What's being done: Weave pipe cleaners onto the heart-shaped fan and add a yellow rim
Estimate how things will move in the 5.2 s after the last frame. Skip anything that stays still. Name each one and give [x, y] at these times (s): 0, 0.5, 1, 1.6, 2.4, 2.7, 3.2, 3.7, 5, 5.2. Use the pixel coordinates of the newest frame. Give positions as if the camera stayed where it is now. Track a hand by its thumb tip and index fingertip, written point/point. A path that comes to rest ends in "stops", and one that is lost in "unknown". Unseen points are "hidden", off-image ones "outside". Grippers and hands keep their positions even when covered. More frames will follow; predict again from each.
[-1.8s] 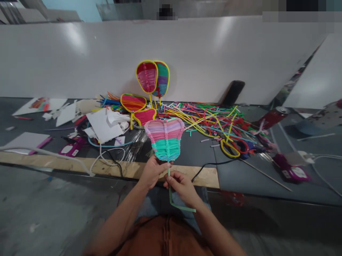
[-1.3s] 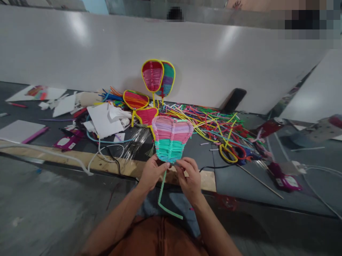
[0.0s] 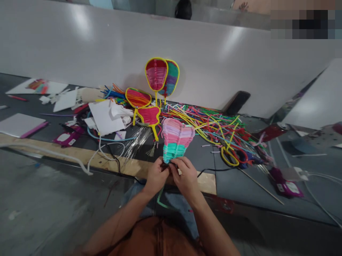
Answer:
pink and teal heart-shaped pipe cleaner fan: [177, 142] [178, 142] [178, 142] [175, 142] [180, 147] [180, 147] [183, 146] [183, 146] [185, 145] [185, 145]
right hand: [173, 164]/[169, 162] [173, 164]/[170, 166] [174, 164]/[171, 167] [183, 162]/[181, 159] [181, 164]/[179, 166] stops

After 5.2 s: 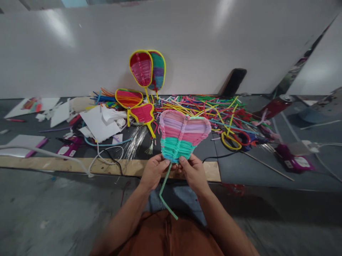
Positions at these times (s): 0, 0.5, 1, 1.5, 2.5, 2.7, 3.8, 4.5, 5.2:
pink and teal heart-shaped pipe cleaner fan: [180, 138] [178, 138] [178, 138] [172, 133] [175, 135] [172, 134] [180, 136] stops
right hand: [181, 158]/[179, 159] [178, 158]/[178, 160] [177, 159]/[177, 162] [178, 161]/[176, 157] [175, 160]/[169, 161] [176, 159]/[169, 159] [174, 160]/[175, 162] [177, 157]/[175, 158] [179, 160]/[178, 161]

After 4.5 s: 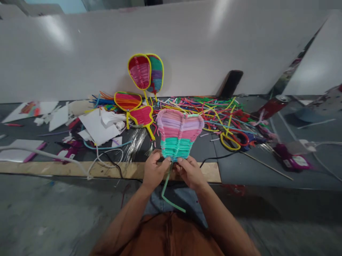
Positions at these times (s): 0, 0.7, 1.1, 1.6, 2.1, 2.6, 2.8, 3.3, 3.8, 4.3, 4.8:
pink and teal heart-shaped pipe cleaner fan: [179, 136] [180, 138] [183, 140] [174, 138] [178, 138] [184, 142] [182, 141] [174, 139] [175, 140] [172, 143] [170, 150]
left hand: [168, 157]/[171, 158] [175, 162]/[175, 160] [176, 164]/[175, 163] [174, 161]/[174, 160] [175, 162]/[173, 162] [174, 165]/[172, 165] [174, 164]/[172, 164] [170, 160]/[169, 164] [171, 161]/[170, 163] [168, 160]/[167, 162] [166, 159]/[165, 157]
right hand: [176, 159]/[175, 160] [179, 162]/[178, 163] [175, 163]/[177, 166] [175, 163]/[174, 163] [177, 162]/[176, 162] [175, 163]/[177, 165] [175, 163]/[176, 164] [178, 160]/[176, 160] [180, 158]/[176, 158] [175, 161]/[171, 161] [171, 164]/[169, 160]

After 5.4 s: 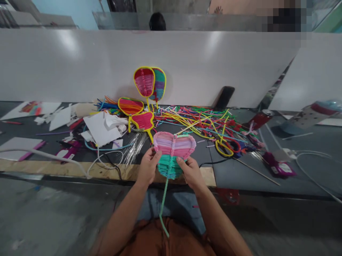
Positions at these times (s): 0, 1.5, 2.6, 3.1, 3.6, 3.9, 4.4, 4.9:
pink and teal heart-shaped pipe cleaner fan: [173, 154] [179, 161] [173, 156] [172, 156] [175, 158] [169, 154] [166, 155] [175, 154]
black cord: [215, 162] [215, 162] [215, 162] [215, 162] [215, 162] [218, 160] [221, 167] [227, 166]
left hand: [162, 152]/[163, 148] [165, 150]/[165, 147] [161, 153]/[163, 152] [164, 153]/[164, 152] [163, 148]/[161, 151] [159, 146]/[158, 147] [163, 160]/[155, 148] [168, 159]/[162, 145]
right hand: [178, 158]/[174, 156] [195, 151]/[190, 149] [187, 157]/[185, 158] [188, 155]/[185, 156] [191, 154]/[188, 158] [200, 158]/[197, 151] [230, 163]/[231, 166] [189, 161]/[184, 160]

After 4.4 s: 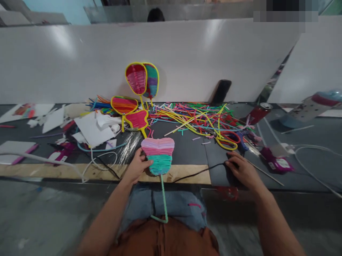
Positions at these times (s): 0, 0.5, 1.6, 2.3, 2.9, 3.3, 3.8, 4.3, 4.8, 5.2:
pink and teal heart-shaped pipe cleaner fan: [159, 154] [168, 154] [168, 148] [167, 147] [167, 145] [168, 145] [170, 147] [169, 144] [175, 146] [164, 139]
left hand: [155, 160]/[149, 148] [159, 159]/[155, 145] [163, 163]/[162, 156] [166, 165]/[161, 155] [166, 167]/[162, 154] [164, 166]/[162, 156] [166, 167]/[162, 157] [167, 167]/[164, 160] [167, 168]/[163, 157] [162, 165]/[161, 164]
right hand: [226, 161]/[226, 163] [181, 161]/[177, 159] [177, 164]/[177, 165] [169, 170]/[168, 166] [173, 166]/[173, 169] [174, 164]/[173, 164] [170, 168]/[169, 169] [172, 168]/[170, 169] [172, 164]/[172, 168] [179, 158]/[176, 161]

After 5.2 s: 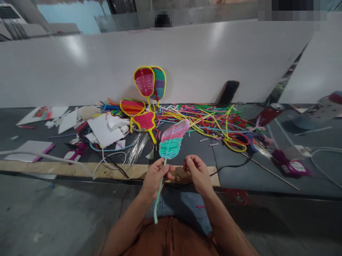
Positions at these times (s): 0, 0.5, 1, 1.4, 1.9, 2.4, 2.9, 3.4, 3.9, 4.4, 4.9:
pink and teal heart-shaped pipe cleaner fan: [173, 139] [173, 143] [171, 146] [171, 146] [170, 145] [173, 155] [174, 153] stops
left hand: [171, 164]/[169, 164] [172, 163]/[174, 163] [173, 163]/[174, 166] [174, 162]/[175, 163] [172, 162]/[173, 164] [166, 172]/[165, 173] [175, 172]/[174, 173] [175, 172]/[174, 174] [176, 171]/[174, 173] [174, 190]/[176, 169] [179, 184]/[178, 160]
right hand: [187, 158]/[184, 161] [179, 164]/[179, 168] [179, 167]/[176, 162] [181, 166]/[178, 163] [180, 164]/[181, 159] [182, 173]/[179, 172] [183, 170]/[180, 172] [186, 171]/[180, 170] [183, 171]/[183, 173] [177, 189]/[176, 169] [181, 169]/[178, 156]

